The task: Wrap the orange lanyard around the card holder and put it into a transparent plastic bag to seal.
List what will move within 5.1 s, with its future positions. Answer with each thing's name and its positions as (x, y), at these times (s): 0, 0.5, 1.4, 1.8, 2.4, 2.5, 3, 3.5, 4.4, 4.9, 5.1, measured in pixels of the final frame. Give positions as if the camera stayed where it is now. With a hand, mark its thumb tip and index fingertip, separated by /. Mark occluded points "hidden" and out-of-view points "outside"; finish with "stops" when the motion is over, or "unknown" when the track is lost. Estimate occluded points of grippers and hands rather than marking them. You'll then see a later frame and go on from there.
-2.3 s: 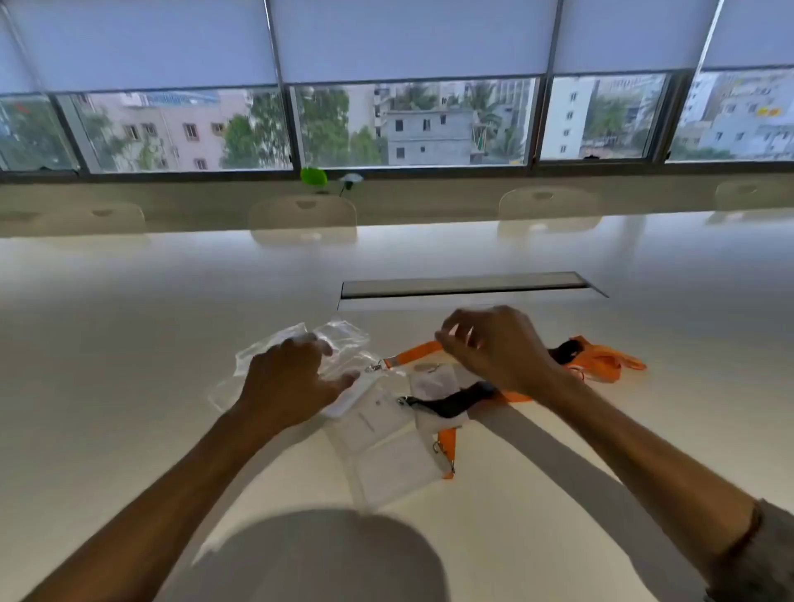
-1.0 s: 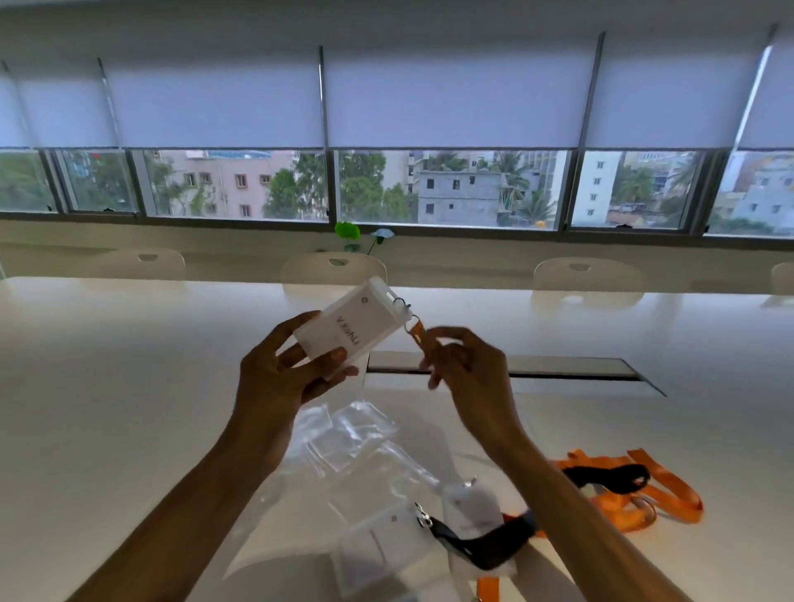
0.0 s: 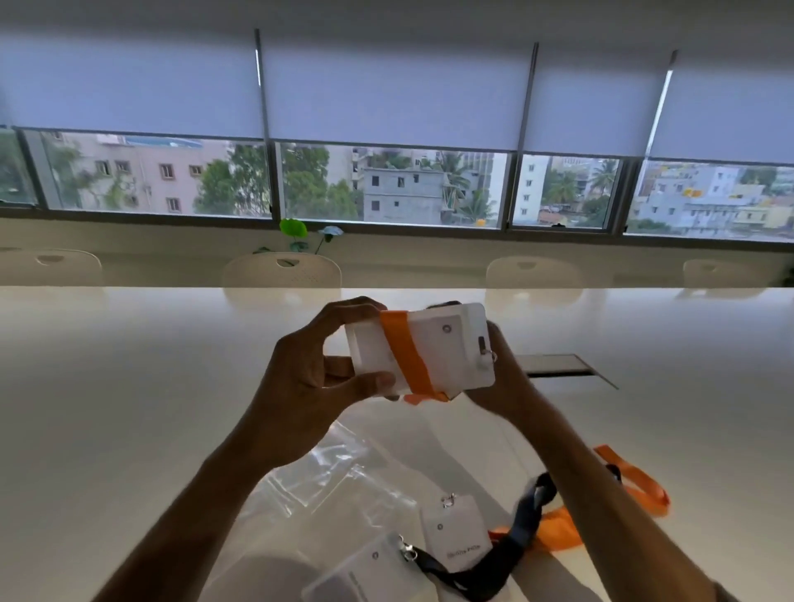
card holder with orange lanyard: (419, 351) (391, 314) (434, 388) (443, 379) (381, 339) (381, 339) (364, 464) (347, 523) (348, 524) (348, 519) (345, 518)
left hand: (396, 385)/(391, 317) (384, 343)/(366, 298) (422, 406)/(427, 374) (419, 400)/(415, 354) (372, 364)/(351, 325) (374, 364)/(352, 328) (365, 492)/(360, 417) (351, 556)/(358, 483) (338, 508)/(335, 497) (331, 502)/(336, 492) (330, 501)/(335, 492)
right hand: (407, 363)/(411, 321) (377, 389)/(360, 384) (487, 311)/(465, 316) (475, 327)/(438, 333) (390, 403)/(375, 398) (380, 420)/(370, 414) (399, 455)/(391, 440) (370, 510)/(352, 487) (343, 504)/(337, 479) (334, 530)/(338, 483) (333, 530)/(339, 482)

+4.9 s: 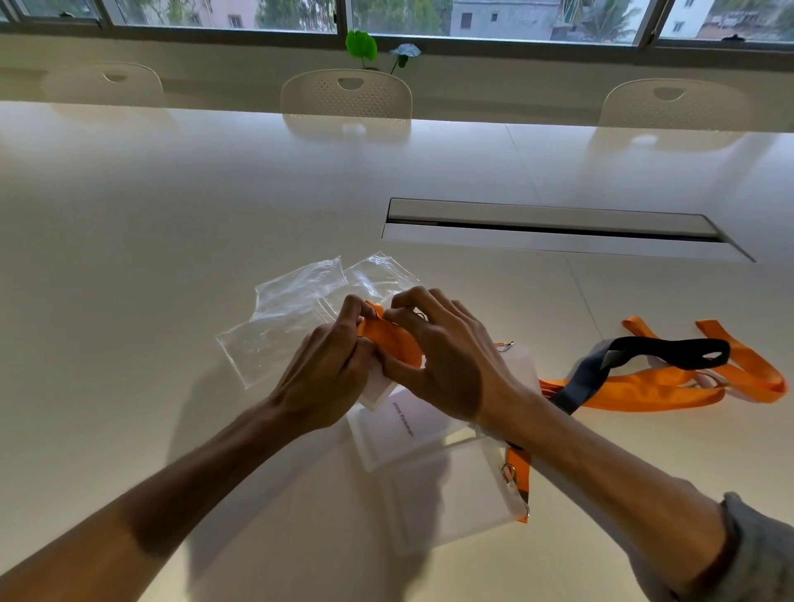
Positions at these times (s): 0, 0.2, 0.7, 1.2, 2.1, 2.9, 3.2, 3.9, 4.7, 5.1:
card holder with orange lanyard: (390, 348) (387, 347) (391, 356) (382, 349) (413, 311) (429, 281) (410, 309) (396, 332) (389, 328) (372, 337)
transparent plastic zip bag: (299, 289) (299, 289) (299, 289) (299, 289) (313, 281) (359, 304) (369, 323) (394, 331) (387, 328) (368, 340)
left hand: (372, 329)/(379, 322) (372, 329)/(378, 321) (375, 335)/(382, 326) (363, 336)/(369, 325) (343, 299)/(313, 245) (397, 348)/(363, 269) (405, 365)/(373, 281) (433, 372)/(399, 294) (436, 348)/(400, 283) (384, 272)/(385, 283)
right hand: (374, 355)/(383, 314) (374, 355)/(384, 314) (393, 316)/(391, 307) (357, 375)/(362, 338) (423, 300)/(425, 297) (449, 267)/(453, 260) (427, 297)/(427, 289) (409, 319)/(408, 328) (418, 308)/(402, 327) (416, 310)/(402, 302)

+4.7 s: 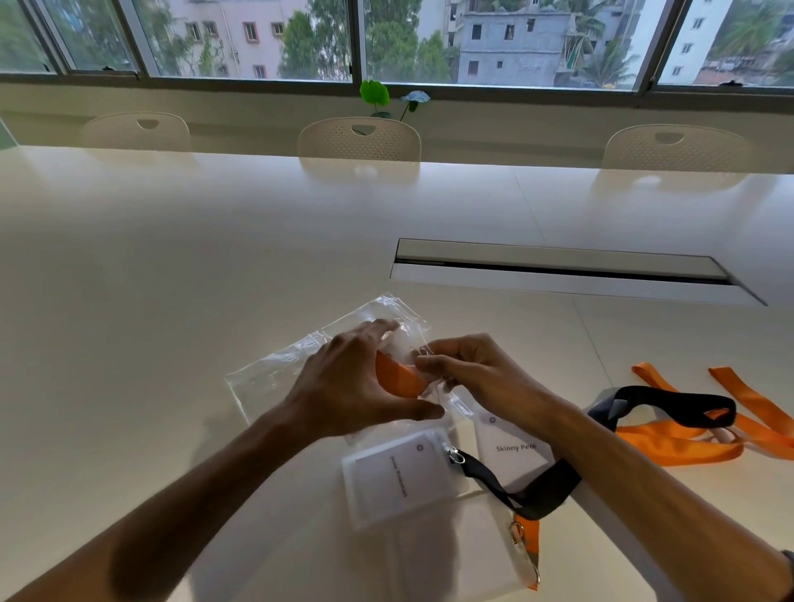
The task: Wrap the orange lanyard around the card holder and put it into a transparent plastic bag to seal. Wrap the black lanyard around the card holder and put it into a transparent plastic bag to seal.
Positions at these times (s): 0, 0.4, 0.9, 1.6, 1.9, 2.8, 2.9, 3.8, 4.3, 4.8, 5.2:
card holder with orange lanyard: (395, 374) (376, 383) (369, 381) (367, 372) (373, 376) (396, 378) (396, 376) (394, 351) (270, 310) (264, 332) (238, 336)
transparent plastic zip bag: (392, 375) (373, 387) (367, 384) (365, 376) (370, 378) (396, 384) (396, 382) (394, 356) (267, 313) (260, 333) (234, 337)
left hand: (441, 396)/(406, 327) (391, 318)/(391, 328) (381, 308)/(384, 317) (363, 299)/(371, 305) (366, 306)/(372, 312) (367, 328)/(375, 326) (367, 325)/(373, 323) (348, 299)/(353, 299) (287, 334)/(258, 274) (285, 354)/(279, 303) (398, 539)/(389, 428)
right hand: (423, 355)/(407, 373) (421, 358)/(408, 348) (418, 365)/(404, 365) (420, 368)/(405, 353) (430, 354)/(414, 347) (446, 344)/(439, 342) (445, 340)/(440, 341) (417, 336)/(419, 311) (328, 293)/(332, 283) (396, 358)/(395, 341) (421, 479)/(410, 411)

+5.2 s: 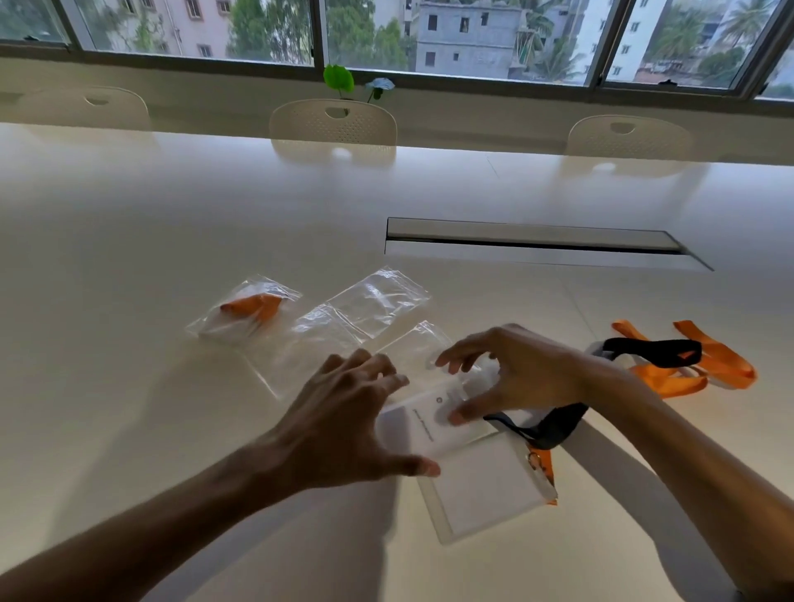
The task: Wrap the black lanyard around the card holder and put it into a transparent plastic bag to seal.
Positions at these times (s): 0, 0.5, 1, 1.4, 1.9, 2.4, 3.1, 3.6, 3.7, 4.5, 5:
card holder with black lanyard: (428, 420) (432, 367) (448, 130) (533, 175) (539, 151) (484, 131) (559, 233) (532, 189) (519, 189) (480, 185) (514, 222)
left hand: (441, 470)/(413, 383) (450, 410)/(429, 336) (449, 168)/(421, 104) (506, 217)/(542, 154) (508, 204)/(509, 124) (453, 174)/(442, 117) (526, 253)/(551, 207) (490, 236)/(483, 182) (491, 234)/(475, 168) (466, 223)/(445, 192) (476, 244)/(490, 232)
right hand: (453, 420)/(431, 367) (455, 408)/(436, 338) (509, 231)/(504, 231) (549, 132)/(544, 139) (536, 176)/(532, 149) (490, 218)/(464, 229) (570, 180)/(527, 183) (520, 232)/(510, 222) (497, 242)/(498, 235) (505, 231)/(508, 253) (504, 207)/(495, 213)

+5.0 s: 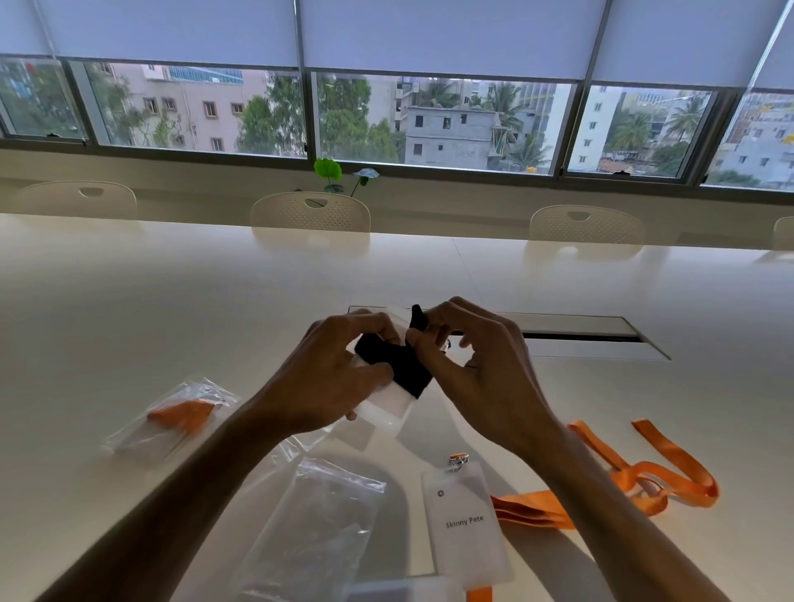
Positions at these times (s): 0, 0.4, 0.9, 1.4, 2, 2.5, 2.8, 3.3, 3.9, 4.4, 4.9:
card holder with black lanyard: (395, 366) (380, 341) (391, 383) (404, 439) (400, 478) (400, 478) (400, 478) (400, 469) (400, 460) (400, 424) (356, 446)
transparent plastic zip bag: (316, 528) (316, 528) (316, 528) (324, 544) (311, 520) (322, 487) (321, 485) (320, 485) (308, 497) (313, 499) (301, 495)
left hand: (395, 361)/(403, 353) (369, 331)/(384, 334) (374, 338)/(394, 356) (381, 513)/(296, 473) (368, 523)/(323, 421) (364, 506)/(331, 404) (374, 512)/(321, 400) (372, 508)/(333, 412) (357, 524)/(330, 426) (363, 544)/(322, 434) (357, 518)/(313, 429)
right hand: (412, 331)/(411, 332) (384, 352)/(380, 316) (384, 380)/(379, 375) (407, 430)/(411, 422) (388, 405)/(391, 391) (347, 448)/(346, 415) (348, 441)/(344, 435) (336, 461)/(316, 450) (378, 432)/(375, 398) (411, 425)/(417, 402) (363, 447)/(367, 421)

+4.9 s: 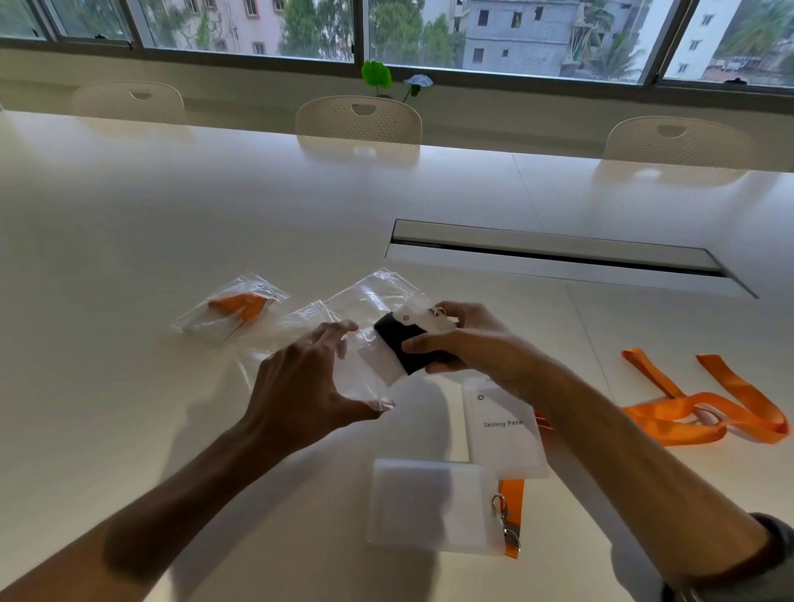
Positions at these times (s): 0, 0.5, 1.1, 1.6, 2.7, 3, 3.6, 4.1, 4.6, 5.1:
card holder with black lanyard: (402, 341) (402, 335) (391, 363) (377, 380) (366, 327) (362, 331) (373, 329) (376, 327) (383, 332) (369, 346)
transparent plastic zip bag: (350, 375) (349, 368) (357, 375) (370, 382) (363, 327) (360, 330) (372, 328) (375, 326) (381, 331) (368, 343)
left hand: (400, 405)/(359, 325) (403, 407)/(358, 316) (409, 412)/(371, 325) (413, 415)/(374, 318) (342, 322)/(351, 315) (323, 319)/(339, 317) (336, 320)/(349, 313) (337, 322)/(340, 315) (341, 325)/(356, 326) (320, 317)/(339, 322)
right hand: (407, 345)/(412, 324) (414, 332)/(415, 326) (398, 355)/(397, 350) (379, 371)/(377, 372) (415, 303)/(397, 323) (411, 312)/(405, 310) (423, 299)/(411, 303) (427, 296)/(415, 302) (431, 294)/(423, 302) (422, 308)/(417, 310)

